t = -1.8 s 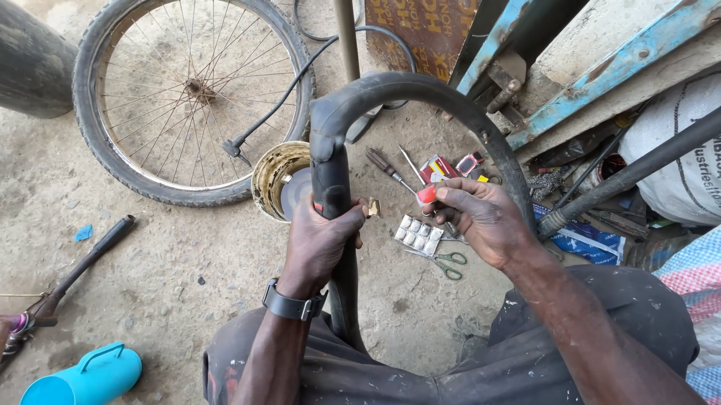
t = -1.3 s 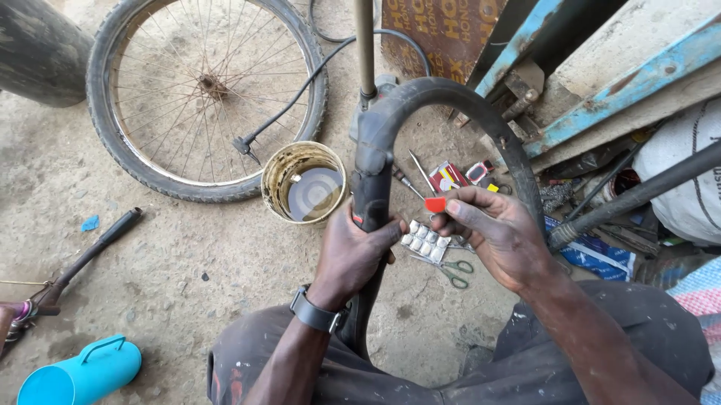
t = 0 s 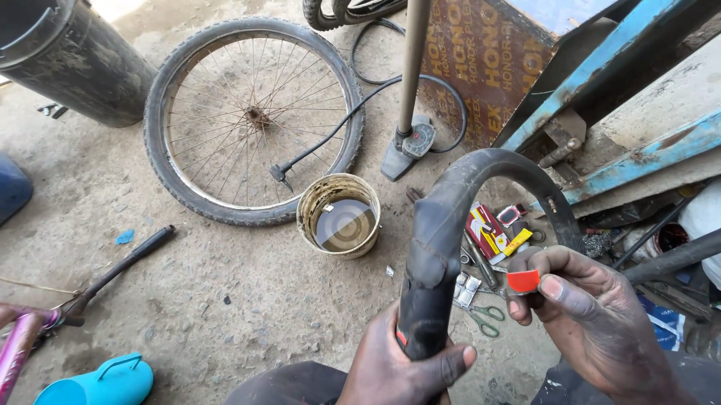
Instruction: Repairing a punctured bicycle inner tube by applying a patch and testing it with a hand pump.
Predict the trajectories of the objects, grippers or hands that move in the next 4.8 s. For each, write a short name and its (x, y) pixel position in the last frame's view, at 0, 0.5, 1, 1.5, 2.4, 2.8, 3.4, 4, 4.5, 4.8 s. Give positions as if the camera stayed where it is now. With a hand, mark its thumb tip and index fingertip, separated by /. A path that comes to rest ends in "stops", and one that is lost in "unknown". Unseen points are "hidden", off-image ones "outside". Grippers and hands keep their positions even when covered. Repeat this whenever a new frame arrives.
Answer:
black rubber inner tube: (456, 186) (438, 198) (451, 201) (443, 188) (444, 177) (444, 177) (447, 179) (450, 174) (447, 177) (453, 173)
small red and black tube patch: (523, 281) (519, 272) (529, 290) (505, 288) (453, 259) (453, 260) (453, 262) (448, 263) (442, 260) (442, 259)
left hand: (467, 358)/(443, 334) (466, 334)/(444, 291) (482, 367)/(461, 309) (465, 324)/(450, 303) (464, 295)/(450, 275) (464, 296)/(450, 275) (467, 296)/(447, 279) (462, 290)/(448, 280) (458, 293)/(448, 272) (467, 292)/(450, 275)
right hand: (551, 285)/(533, 274) (545, 278)/(525, 267) (559, 296)/(542, 282) (519, 306)/(523, 292) (466, 276)/(467, 266) (463, 278)/(467, 266) (458, 282)/(464, 274) (449, 284)/(457, 273) (451, 275)/(450, 267) (446, 274)/(454, 267)

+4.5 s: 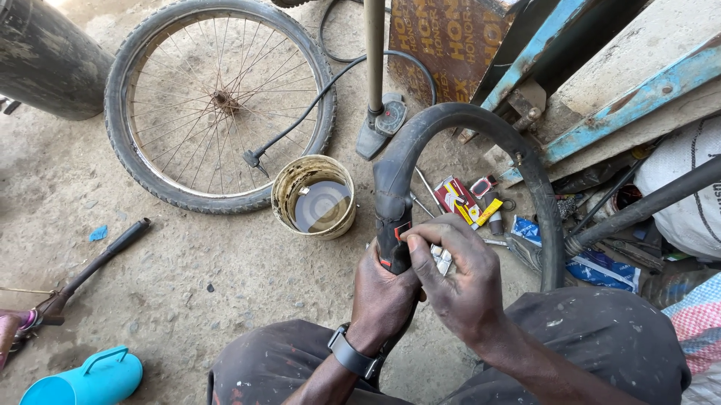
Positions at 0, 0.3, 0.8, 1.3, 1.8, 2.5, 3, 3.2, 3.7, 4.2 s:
black rubber inner tube: (406, 144) (411, 139) (420, 139) (417, 143) (412, 143) (420, 144) (415, 144) (413, 143) (422, 141) (420, 132)
left hand: (423, 263)/(413, 243) (431, 262)/(415, 246) (432, 273)/(418, 255) (427, 268)/(418, 258) (414, 261)/(404, 260) (424, 254)/(406, 253) (388, 250)/(359, 217) (383, 256)/(354, 213) (390, 276)/(364, 209) (388, 259)/(382, 262)
right hand: (411, 246)/(410, 238) (408, 246)/(416, 238) (414, 237)/(424, 228) (411, 231)/(415, 199) (390, 231)/(391, 220) (392, 224)/(394, 217) (406, 234)/(390, 195) (400, 227)/(381, 203) (379, 214)/(385, 230) (390, 206)/(378, 211)

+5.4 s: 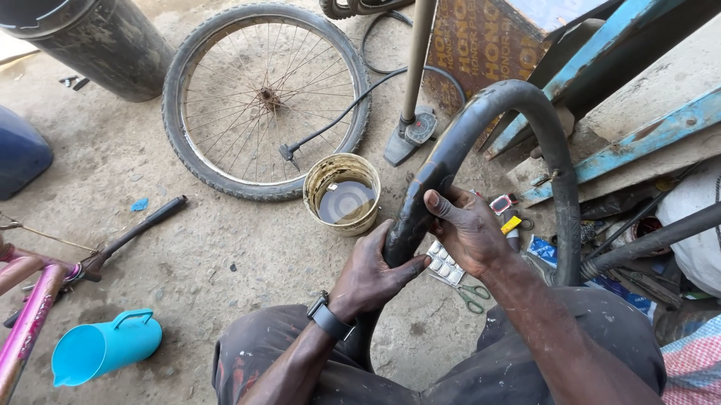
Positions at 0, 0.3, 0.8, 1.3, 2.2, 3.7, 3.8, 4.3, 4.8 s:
black rubber inner tube: (460, 137) (469, 137) (460, 132) (459, 135) (453, 135) (465, 127) (447, 126) (423, 115) (388, 123)
left hand: (431, 258)/(407, 248) (431, 255)/(411, 244) (424, 248)/(407, 242) (424, 245)/(406, 239) (401, 213)/(402, 196) (407, 189)/(416, 205) (394, 182)/(408, 200) (389, 198)/(384, 186) (361, 186)/(354, 178)
right hand: (430, 193)/(423, 188) (435, 194)/(432, 187) (433, 188)/(435, 202) (421, 185)/(429, 204) (424, 191)/(414, 195) (442, 192)/(424, 174) (454, 192)/(440, 172) (583, 157)/(575, 156) (540, 169)/(566, 143)

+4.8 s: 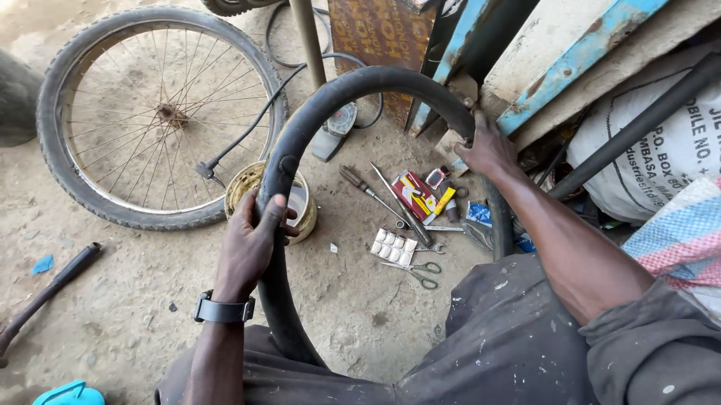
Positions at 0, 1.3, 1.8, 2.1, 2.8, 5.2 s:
black rubber inner tube: (302, 126) (154, 272) (165, 300) (153, 320) (140, 283) (367, 331)
floor pump with hose: (311, 51) (311, 51) (311, 51) (313, 44) (366, 60) (318, 294)
left hand: (280, 197)/(275, 189) (312, 269)/(314, 256) (325, 280)/(324, 266) (312, 290)/(312, 275) (293, 264)/(290, 247) (305, 371)/(315, 387)
right hand: (460, 143)/(478, 114) (350, 244)/(344, 235) (313, 68)/(327, 15) (312, 66)/(321, 26) (343, 54)/(352, 51) (371, 174)/(377, 164)

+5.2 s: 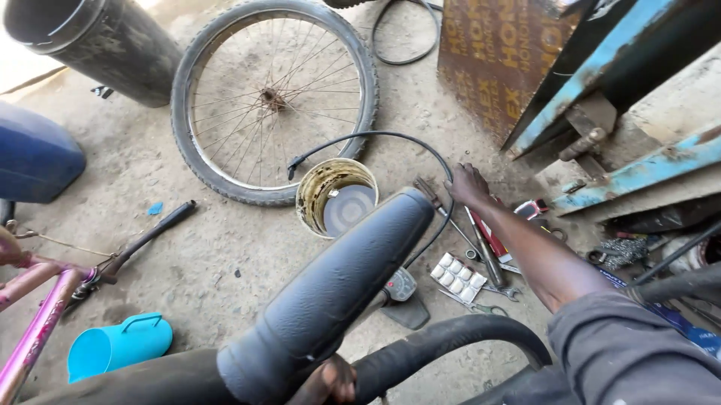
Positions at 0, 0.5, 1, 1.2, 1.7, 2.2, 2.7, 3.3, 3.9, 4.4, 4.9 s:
black rubber inner tube: (406, 351) (330, 351) (238, 351) outside hidden hidden hidden hidden hidden hidden hidden
floor pump with hose: (360, 309) (360, 309) (341, 283) (318, 353) outside outside outside outside hidden hidden hidden
right hand: (448, 183)/(457, 174) (445, 165)/(452, 153) (398, 243)/(373, 227) outside/(279, 362) unknown

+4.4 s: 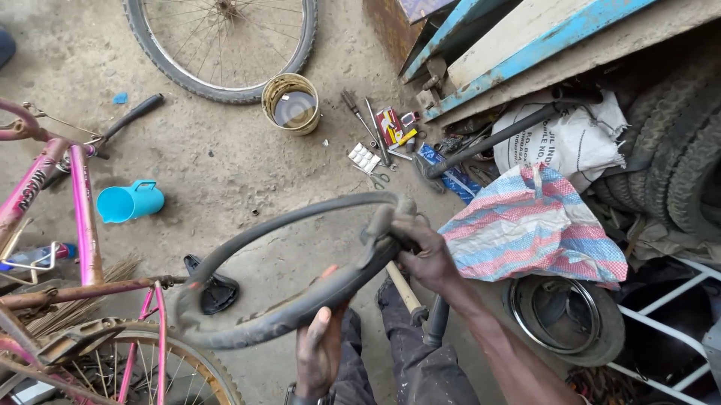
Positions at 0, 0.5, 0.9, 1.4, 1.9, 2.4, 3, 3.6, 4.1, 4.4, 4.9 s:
black rubber inner tube: (321, 298) (375, 220) (303, 231) (268, 236) (305, 238) (300, 242) (305, 235) (286, 241) (291, 241) (297, 231) (310, 242)
floor pump with hose: (403, 288) (421, 295) (384, 287) (391, 279) (393, 276) (397, 276) (396, 273) (397, 274) (390, 273) (401, 268) (394, 283)
left hand: (329, 316)/(338, 281) (338, 312)/(321, 291) (315, 298)/(290, 274) (300, 300)/(290, 290) (326, 314)/(317, 303) (328, 313)/(317, 303) (336, 313)/(326, 289) (339, 306)/(330, 272) (336, 298)/(332, 277) (336, 303)/(332, 276) (343, 306)/(340, 280)
right hand: (395, 257)/(384, 229) (359, 269)/(341, 254) (355, 281)/(354, 243) (327, 285)/(325, 272) (344, 272)/(340, 261) (337, 280)/(333, 278) (340, 283)/(337, 284) (344, 285)/(337, 279) (406, 301)/(423, 272) (433, 323)/(448, 302) (411, 317)/(421, 300)

